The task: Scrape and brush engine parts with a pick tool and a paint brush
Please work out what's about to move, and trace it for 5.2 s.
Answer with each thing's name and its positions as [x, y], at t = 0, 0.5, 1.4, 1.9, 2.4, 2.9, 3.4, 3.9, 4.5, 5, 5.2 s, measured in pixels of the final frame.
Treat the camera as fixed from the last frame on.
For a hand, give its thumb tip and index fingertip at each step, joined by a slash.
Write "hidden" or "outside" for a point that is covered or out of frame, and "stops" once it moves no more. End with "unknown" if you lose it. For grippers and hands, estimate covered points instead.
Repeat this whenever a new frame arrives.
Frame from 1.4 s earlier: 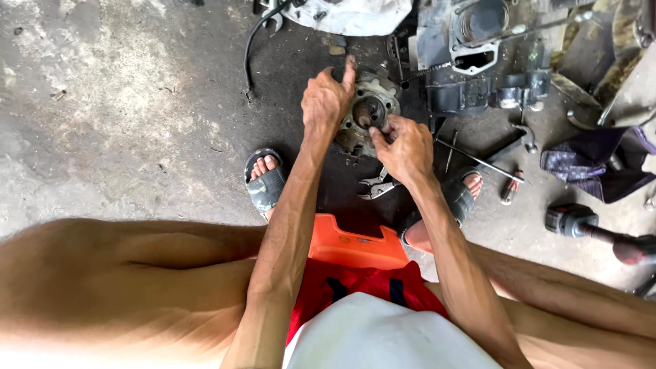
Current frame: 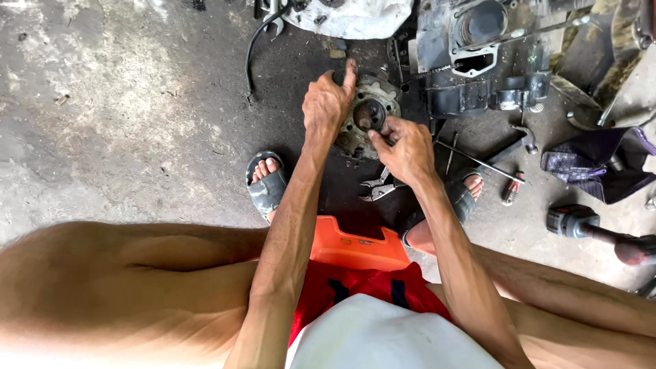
thin metal pick tool: [376, 129] [380, 124] [426, 172] hidden hidden hidden hidden hidden hidden hidden hidden
flat dark brush: hidden hidden [407, 160] [406, 151] [426, 130] [392, 112] [382, 106] [371, 116] [389, 100] [384, 113] [384, 110]
left hand: [355, 62]/[332, 75] [354, 61]/[332, 74] [357, 61]/[333, 73] [355, 64]/[339, 80] [356, 62]/[338, 78] [343, 61]/[333, 78] [328, 74]/[323, 90] [324, 79]/[321, 90] stops
right hand: [371, 129]/[384, 140] [374, 129]/[386, 137] [430, 166]/[429, 172] [398, 168]/[408, 163] [408, 134]/[401, 121] [379, 120]/[378, 110] [378, 113]/[376, 103] [380, 121]/[373, 119] [385, 117]/[383, 113] stops

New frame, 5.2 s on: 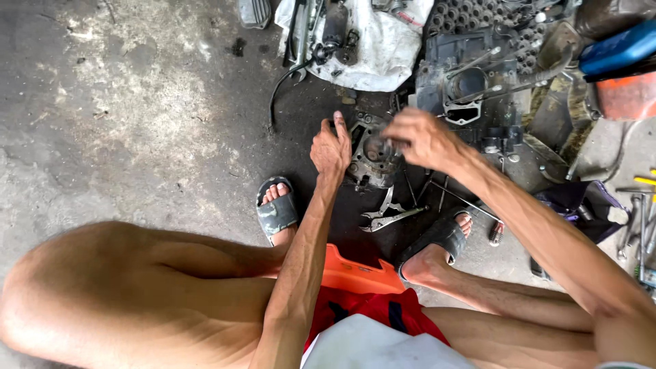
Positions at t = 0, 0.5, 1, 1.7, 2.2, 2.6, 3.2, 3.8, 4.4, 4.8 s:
flat dark brush: [391, 140] [385, 139] [383, 133] [378, 140] [385, 130] [394, 139] [385, 130] [379, 136] [396, 142] [396, 120]
right hand: [395, 144]/[390, 141] [382, 146]/[384, 144] [378, 147]/[389, 149] [376, 149]/[379, 147] [381, 145]/[381, 141] [380, 145]/[379, 139] [381, 149]/[387, 149] [376, 149]/[383, 150] [385, 142]/[382, 131] [385, 131]/[382, 127]

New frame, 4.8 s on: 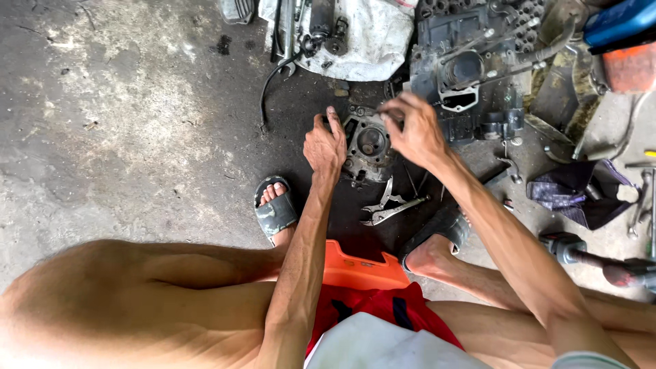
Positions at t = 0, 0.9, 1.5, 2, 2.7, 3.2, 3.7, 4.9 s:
flat dark brush: [392, 114] [386, 124] [392, 132] [372, 137] [375, 138] [389, 137] [381, 141] [395, 123]
left hand: [334, 112]/[329, 121] [334, 111]/[332, 121] [351, 109]/[336, 123] [351, 112]/[333, 124] [352, 111]/[333, 121] stops
right hand: [381, 126]/[378, 122] [377, 150]/[386, 141] [379, 151]/[391, 151] [367, 152]/[381, 150] [374, 150]/[381, 144] [392, 136]/[383, 131] [406, 139]/[383, 127] [395, 140]/[396, 133]

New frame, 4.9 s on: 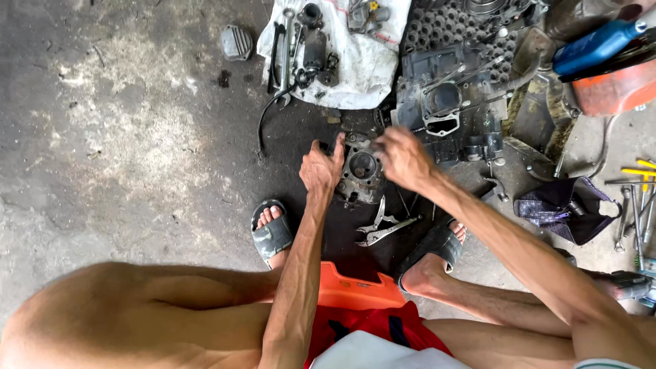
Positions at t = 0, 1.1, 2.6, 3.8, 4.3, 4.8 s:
flat dark brush: [380, 147] [384, 162] [365, 130] [353, 140] [354, 138] [346, 135]
left hand: [343, 134]/[323, 145] [360, 159]/[357, 140] [383, 152]/[379, 142] [358, 154]/[360, 151] [358, 150]/[359, 143] [357, 145]/[354, 147]
right hand: [381, 162]/[381, 156] [379, 165]/[379, 155] [396, 144]/[386, 141] [396, 144]/[386, 146] [391, 143]/[386, 144] [389, 144]/[385, 144]

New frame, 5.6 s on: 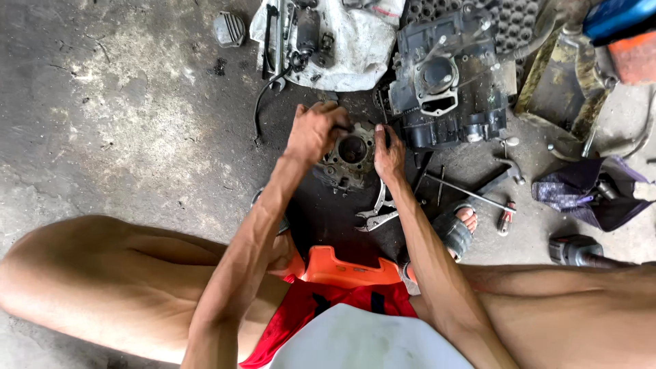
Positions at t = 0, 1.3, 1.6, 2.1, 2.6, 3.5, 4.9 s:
flat dark brush: [339, 129] [351, 134] [355, 153] [343, 142] [322, 120] [343, 133] [340, 136]
left hand: [350, 138]/[343, 132] [347, 144]/[349, 134] [369, 156]/[360, 154] [370, 156]/[363, 151] [336, 121]/[332, 118] [342, 137]/[346, 132] [342, 144]/[339, 133]

